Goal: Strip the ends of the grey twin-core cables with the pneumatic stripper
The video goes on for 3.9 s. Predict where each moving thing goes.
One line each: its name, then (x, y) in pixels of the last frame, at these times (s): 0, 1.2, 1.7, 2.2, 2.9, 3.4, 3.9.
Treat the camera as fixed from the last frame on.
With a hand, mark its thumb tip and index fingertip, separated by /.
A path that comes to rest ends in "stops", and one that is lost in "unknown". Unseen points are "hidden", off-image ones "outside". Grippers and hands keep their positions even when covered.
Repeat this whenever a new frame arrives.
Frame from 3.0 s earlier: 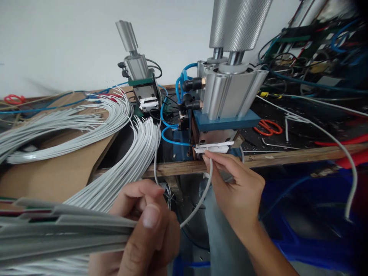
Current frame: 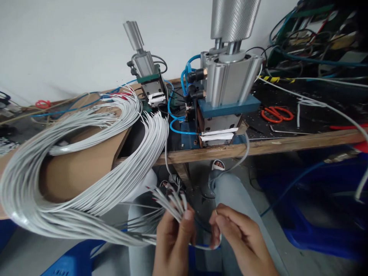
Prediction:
bundle of grey cables: (72, 215) (71, 217) (69, 218) (70, 218) (68, 218) stops
single grey twin-core cable: (212, 247) (213, 245) (204, 239) (203, 231) (202, 220) stops
left hand: (191, 210)/(196, 218) (203, 243)/(211, 243) (202, 249)/(199, 248) (201, 258)/(199, 256) (199, 217)/(199, 227) (205, 219)/(204, 218) (196, 205)/(198, 217)
right hand: (219, 217)/(213, 230) (214, 243)/(215, 258) (208, 248)/(207, 251) (207, 263)/(209, 272) (201, 217)/(196, 237) (203, 220)/(200, 241) (203, 222)/(198, 239)

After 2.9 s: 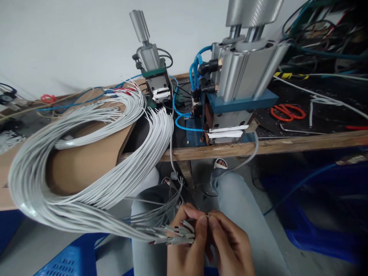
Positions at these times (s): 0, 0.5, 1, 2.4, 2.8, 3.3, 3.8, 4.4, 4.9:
bundle of grey cables: (75, 211) (72, 213) (73, 212) hidden hidden hidden hidden hidden (115, 175)
single grey twin-core cable: (208, 219) (207, 218) (205, 220) (214, 183) (210, 169) (209, 166) stops
left hand: (206, 215)/(205, 225) (212, 217)/(210, 216) (202, 203)/(203, 215) unknown
right hand: (207, 215)/(202, 235) (209, 218)/(205, 239) (208, 220)/(203, 237) (227, 161)/(222, 151) (222, 148)/(214, 140) (223, 147)/(217, 139) stops

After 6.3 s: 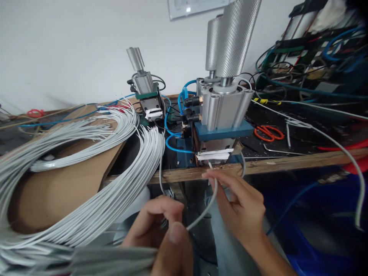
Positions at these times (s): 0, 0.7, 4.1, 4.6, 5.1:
bundle of grey cables: (54, 247) (31, 260) (27, 274) (38, 267) (44, 266)
single grey twin-core cable: (209, 205) (217, 272) outside stops
red-handled scissors: (268, 133) (268, 133) hidden hidden outside

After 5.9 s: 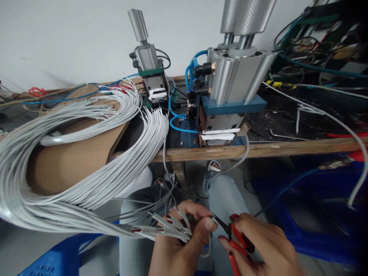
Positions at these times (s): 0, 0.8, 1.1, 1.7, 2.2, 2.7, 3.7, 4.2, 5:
single grey twin-core cable: (210, 245) (209, 245) (210, 244) (185, 245) (198, 240) (205, 239) (211, 225) (210, 221) (211, 228)
red-handled scissors: (236, 240) (238, 242) (240, 244) (266, 241) (287, 237) (278, 188) (265, 111) stops
left hand: (214, 213)/(210, 220) (213, 216)/(213, 221) (213, 216)/(214, 222) (194, 213)/(194, 221) (203, 221)/(200, 226) (211, 221)/(205, 227) (195, 214)/(205, 224) (210, 214)/(212, 219) (201, 226)/(206, 226)
right hand: (226, 233)/(239, 251) (229, 234)/(240, 250) (231, 235)/(248, 258) unknown

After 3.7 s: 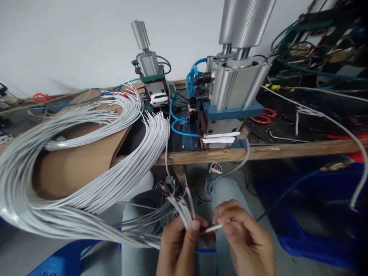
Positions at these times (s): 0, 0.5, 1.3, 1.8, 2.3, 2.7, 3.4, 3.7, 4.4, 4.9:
bundle of grey cables: (66, 216) (68, 215) (66, 214) (71, 215) (75, 210) (70, 213) (71, 212) (74, 212) (108, 194) (142, 170)
single grey twin-core cable: (214, 228) (213, 224) (214, 231) (215, 238) (217, 228) (207, 214) (211, 216) (212, 210) (214, 185) (213, 168)
left hand: (198, 218)/(208, 227) (213, 217)/(215, 222) (204, 229)/(209, 229) (203, 236)/(211, 239) (213, 224)/(207, 229) (208, 211)/(205, 223) (209, 212)/(206, 228) (216, 206)/(210, 213) (192, 170)/(180, 159) (197, 148)/(171, 148)
right hand: (225, 223)/(219, 227) (213, 221)/(216, 247) (211, 229)/(214, 247) unknown

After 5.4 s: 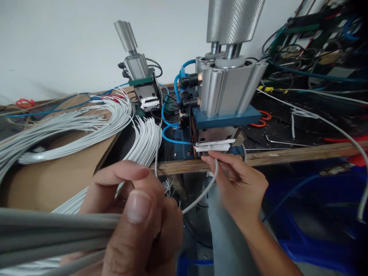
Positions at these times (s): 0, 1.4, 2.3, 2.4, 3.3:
bundle of grey cables: hidden hidden hidden (61, 213) (18, 256)
single grey twin-core cable: (205, 192) (202, 188) (212, 193) (220, 203) (204, 240)
right hand: (209, 163)/(209, 153) (210, 160)/(207, 153) (211, 169)/(210, 160) (216, 180)/(214, 172) (218, 241)/(200, 226)

